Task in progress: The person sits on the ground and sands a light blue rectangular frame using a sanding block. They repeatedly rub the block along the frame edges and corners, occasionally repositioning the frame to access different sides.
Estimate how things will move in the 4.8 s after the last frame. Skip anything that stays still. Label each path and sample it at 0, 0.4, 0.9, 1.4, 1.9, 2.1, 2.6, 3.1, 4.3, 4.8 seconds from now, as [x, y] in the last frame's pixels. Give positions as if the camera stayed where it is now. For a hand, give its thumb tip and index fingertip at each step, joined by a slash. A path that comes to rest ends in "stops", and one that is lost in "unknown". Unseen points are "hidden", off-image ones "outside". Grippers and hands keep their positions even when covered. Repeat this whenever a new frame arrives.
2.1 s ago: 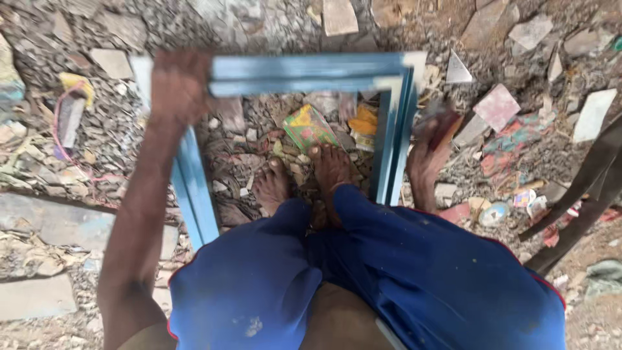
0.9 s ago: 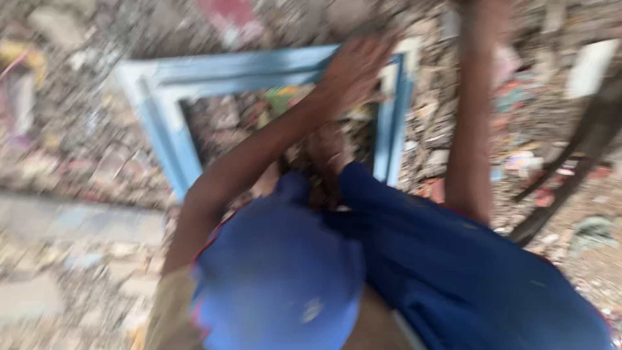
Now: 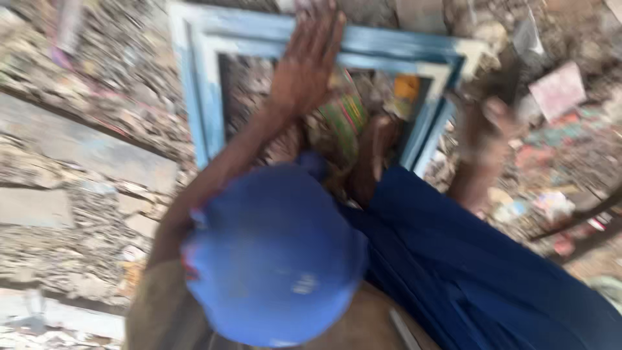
light blue rectangular frame: [326, 41] [305, 37] [337, 42] [324, 50] [316, 46] [313, 45] [323, 48] [318, 49] [312, 43] [310, 46]
gray sandpaper block: [483, 97] [413, 36] [481, 57] [575, 86] [482, 152] [465, 135] [426, 121] [415, 144] [436, 131] [498, 58]
left hand: [352, 86]/[338, 18] [227, 30]/outside [191, 12]/outside [278, 67]/[266, 13] unknown
right hand: [481, 104]/[507, 58] [361, 62]/[392, 14] [249, 34]/[262, 7] [542, 104]/[499, 61] [478, 142]/[487, 130] [462, 145]/[464, 139] [425, 126]/[437, 117] [413, 126]/[426, 113] [445, 114]/[447, 98] [485, 75]/[489, 61]

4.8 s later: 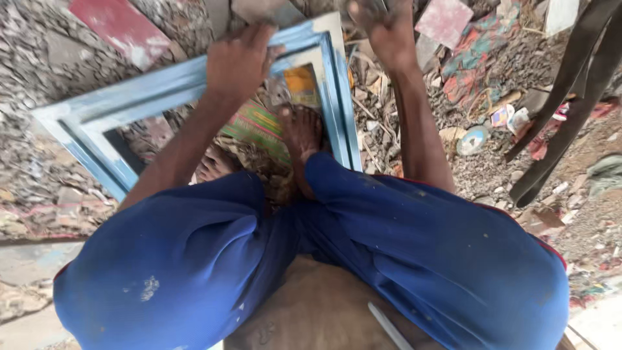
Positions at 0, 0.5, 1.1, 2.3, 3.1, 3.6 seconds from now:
gray sandpaper block: [374, 10] [393, 3] outside [381, 43] [431, 56] [375, 64]
left hand: [279, 49]/[269, 32] [283, 42]/[279, 13] [160, 48]/[161, 15] [196, 58]/[189, 50] [227, 54]/[221, 37] [332, 20]/outside
right hand: [371, 30]/[368, 16] outside [364, 1]/outside [352, 37]/[359, 19] [396, 45]/[414, 36] [372, 55]/[393, 51]

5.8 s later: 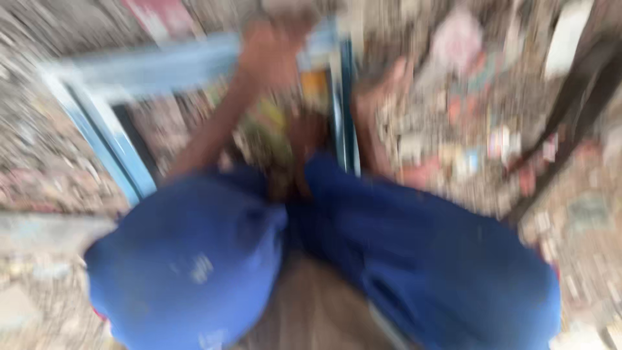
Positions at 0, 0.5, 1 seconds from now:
right hand: [421, 28]/[414, 11] [447, 9]/outside unknown

